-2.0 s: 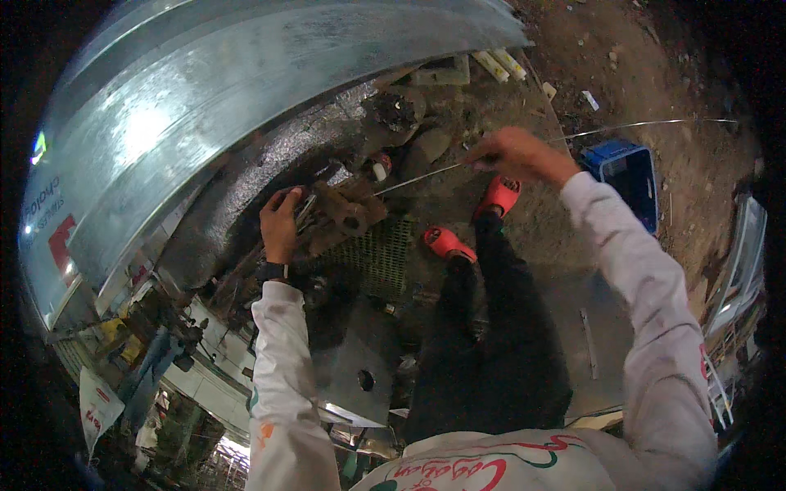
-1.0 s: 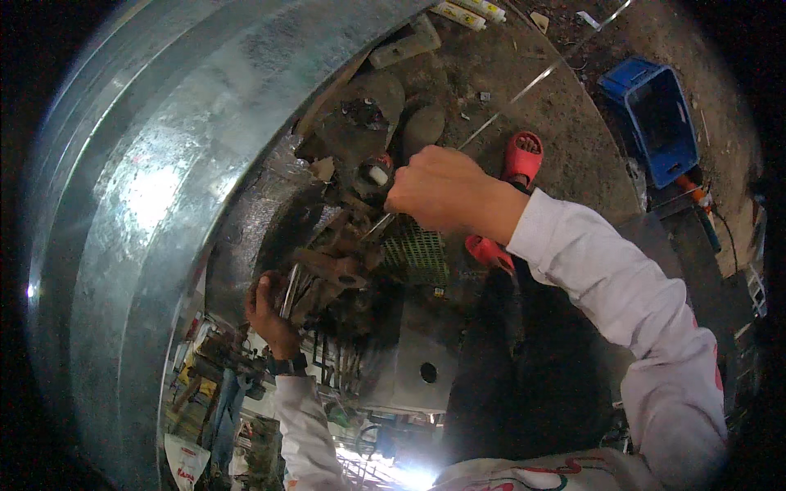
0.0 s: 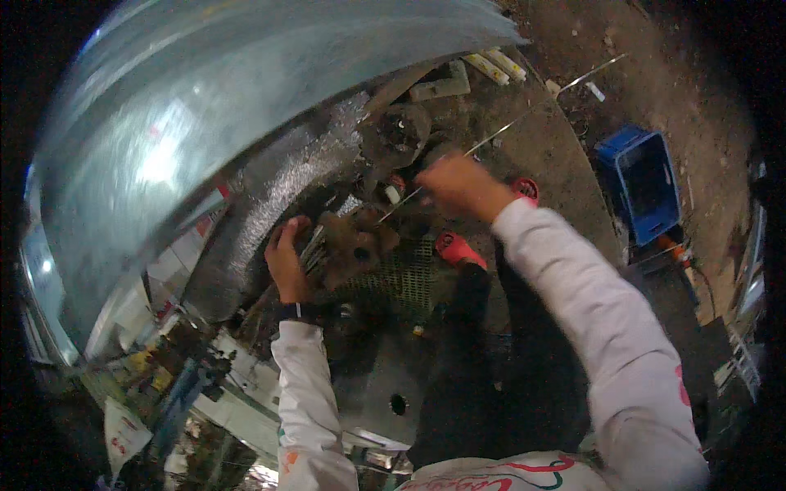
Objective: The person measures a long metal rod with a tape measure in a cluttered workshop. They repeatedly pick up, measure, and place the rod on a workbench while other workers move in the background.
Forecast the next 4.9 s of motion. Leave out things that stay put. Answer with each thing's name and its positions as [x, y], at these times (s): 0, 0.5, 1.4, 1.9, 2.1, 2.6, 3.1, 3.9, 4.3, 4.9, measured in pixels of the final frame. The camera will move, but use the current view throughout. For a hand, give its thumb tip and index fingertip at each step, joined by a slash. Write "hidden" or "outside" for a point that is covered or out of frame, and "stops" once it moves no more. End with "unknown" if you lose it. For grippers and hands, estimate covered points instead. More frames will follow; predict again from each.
long thin steel rod: [473, 150] [459, 160] [437, 162] [414, 187] [409, 194] [404, 198] [410, 200] [399, 186] [399, 175] [379, 190]
left hand: [290, 220]/[302, 220] [300, 290]/[298, 286] [313, 273]/[298, 285] [306, 278]/[295, 289] [319, 280]/[326, 278] [344, 266]/[339, 255] [339, 259]/[347, 259] [353, 247]/[344, 245] [332, 257]/[320, 251] [304, 253]/[308, 251]
right hand: [437, 193]/[432, 180] [513, 150]/[491, 143] [458, 152]/[444, 154] [424, 182]/[419, 180] [420, 190]/[411, 189] [423, 193]/[415, 192] [420, 200]/[416, 196] [416, 190]/[409, 185] [416, 183]/[402, 176] [392, 191]/[376, 184]

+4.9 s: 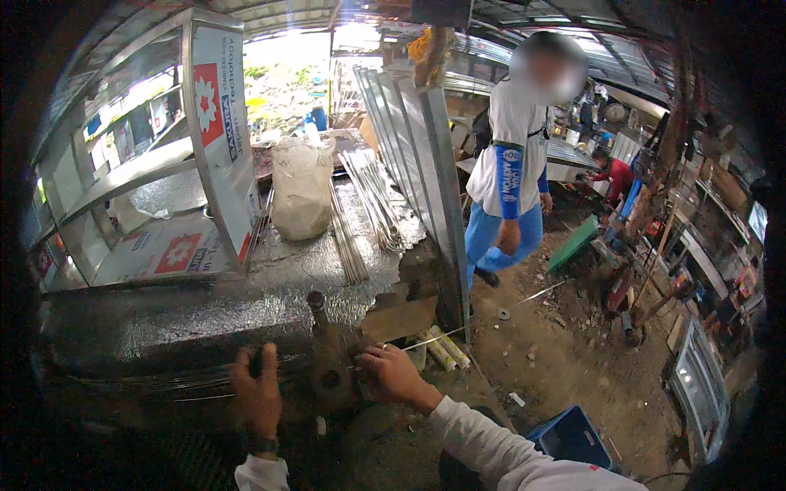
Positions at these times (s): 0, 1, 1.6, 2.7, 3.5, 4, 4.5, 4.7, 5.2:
long thin steel rod: [356, 367] [368, 338] [361, 358] [389, 346] [390, 350] [406, 353] [405, 353] stops
left hand: [267, 350]/[265, 359] [258, 344]/[249, 334] [237, 327]/[259, 344] [208, 333]/[208, 318] [210, 344]/[213, 331] [241, 361]/[237, 341] [225, 370]/[236, 349] [223, 364]/[231, 341] [214, 352]/[217, 333]
right hand: [366, 374]/[358, 358] [346, 373]/[344, 350] [363, 356]/[365, 352] [333, 367]/[336, 349] [335, 369]/[338, 356] [350, 366]/[351, 356] [348, 365]/[348, 355] stops

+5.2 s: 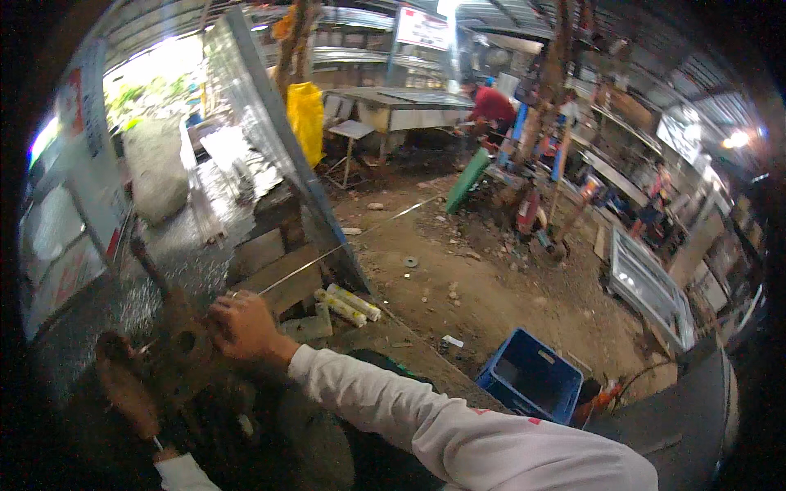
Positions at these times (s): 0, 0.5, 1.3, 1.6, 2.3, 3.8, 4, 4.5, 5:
long thin steel rod: [264, 291] [262, 291] [270, 283] [222, 314] [222, 314] [245, 397] [215, 405] [157, 390] [153, 378]
rusty rod bender lever: [163, 288] [163, 288] [163, 288] [163, 288] [193, 269] [263, 310] [272, 356] [230, 397] [217, 402]
left hand: [106, 356]/[107, 337] [97, 337]/[109, 339] [106, 322]/[117, 331] [112, 346]/[113, 329] [139, 378]/[133, 353] [147, 398]/[129, 363] [146, 395]/[135, 369] stops
right hand: [214, 325]/[216, 317] [211, 329]/[212, 315] [223, 326]/[218, 312] [202, 251]/[210, 219] [176, 247]/[190, 250] [238, 307]/[249, 319] [243, 338]/[257, 356] [191, 383]/[207, 404] [174, 383]/[190, 405]

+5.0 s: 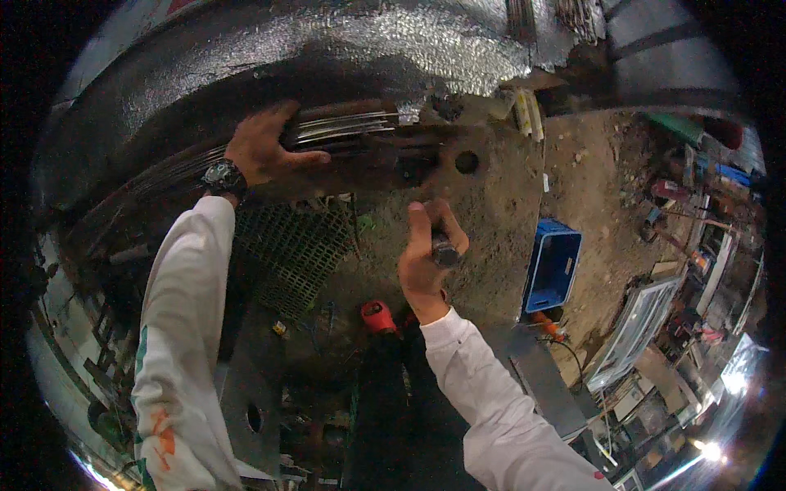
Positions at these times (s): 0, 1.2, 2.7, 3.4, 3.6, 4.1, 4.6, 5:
long thin steel rod: [356, 157] [344, 153] [344, 153] [344, 153] [344, 153] [331, 174] [321, 191] [314, 203]
rusty rod bender lever: [440, 225] [472, 108] [464, 103] stops
left hand: [321, 161]/[299, 111] [324, 164]/[302, 112] [328, 161]/[303, 105] [327, 159]/[306, 106] [327, 156]/[302, 105] [334, 163]/[309, 110] [285, 208]/[272, 219] [302, 222]/[290, 230]
right hand: [415, 204]/[421, 227] [453, 108]/[468, 84] [374, 158]/[416, 171] [401, 189]/[427, 156] [422, 177]/[410, 135] [445, 200]/[455, 190] [476, 175]/[477, 172] [444, 164]/[446, 153]

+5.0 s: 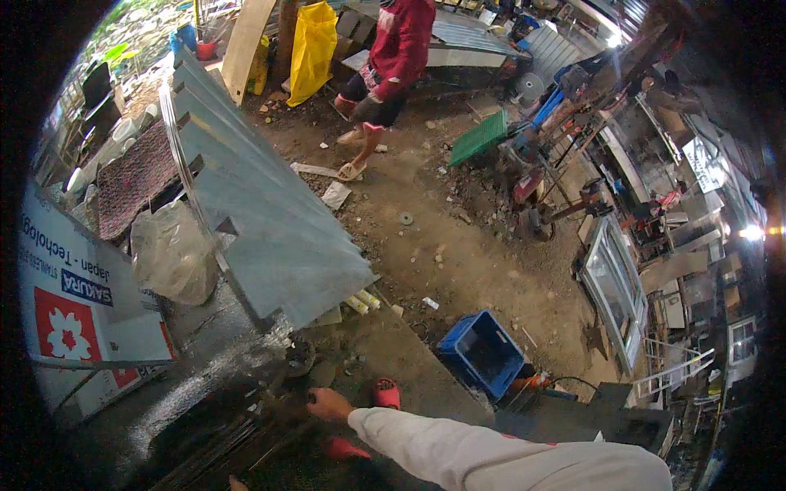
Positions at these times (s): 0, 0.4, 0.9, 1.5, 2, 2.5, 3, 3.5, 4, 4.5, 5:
long thin steel rod: [264, 457] [295, 424] [331, 384] [369, 368] [401, 337] [413, 347] [320, 454] outside [350, 487] [350, 472] [300, 482]
left hand: [272, 463]/[270, 469] [306, 452]/[299, 453] [307, 461]/[299, 458] [347, 468]/[341, 467] outside [369, 467]/[368, 469] [407, 477]/[404, 450] outside [309, 488]/[310, 460] [335, 471]/[330, 436] [323, 481]/[331, 465]
right hand: [308, 405]/[310, 393] [301, 407]/[284, 391] [368, 346]/[371, 343] [456, 305]/[448, 297] [487, 283]/[480, 278] [531, 354]/[531, 349] [492, 458]/[493, 446] outside/[454, 490] outside/[446, 482] outside/[432, 479] outside

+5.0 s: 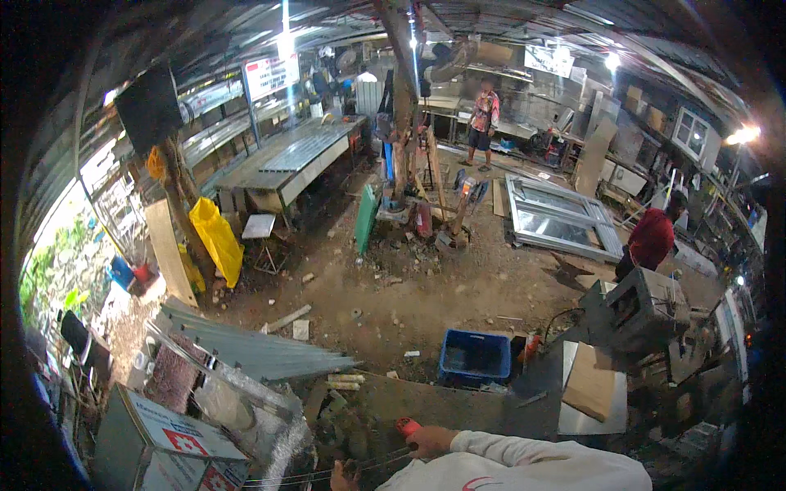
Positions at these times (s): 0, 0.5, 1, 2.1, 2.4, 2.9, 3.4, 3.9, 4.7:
long thin steel rod: [329, 475] [360, 483] [353, 480] [242, 449] [249, 446] [291, 451] [318, 452] [344, 488] [334, 463]
left hand: [336, 465]/[344, 461] [366, 485]/[350, 474] [349, 471]/[342, 460] [377, 448]/[372, 442] [379, 448]/[374, 438] [357, 447]/[353, 434] [348, 454]/[346, 449] outside outside
right hand: [413, 458]/[410, 447] [416, 464]/[409, 451] [414, 461]/[408, 448] outside/[331, 474] outside/[337, 464] [397, 459]/[393, 447] [401, 452]/[408, 443] [431, 447]/[431, 438] [403, 423]/[400, 416]

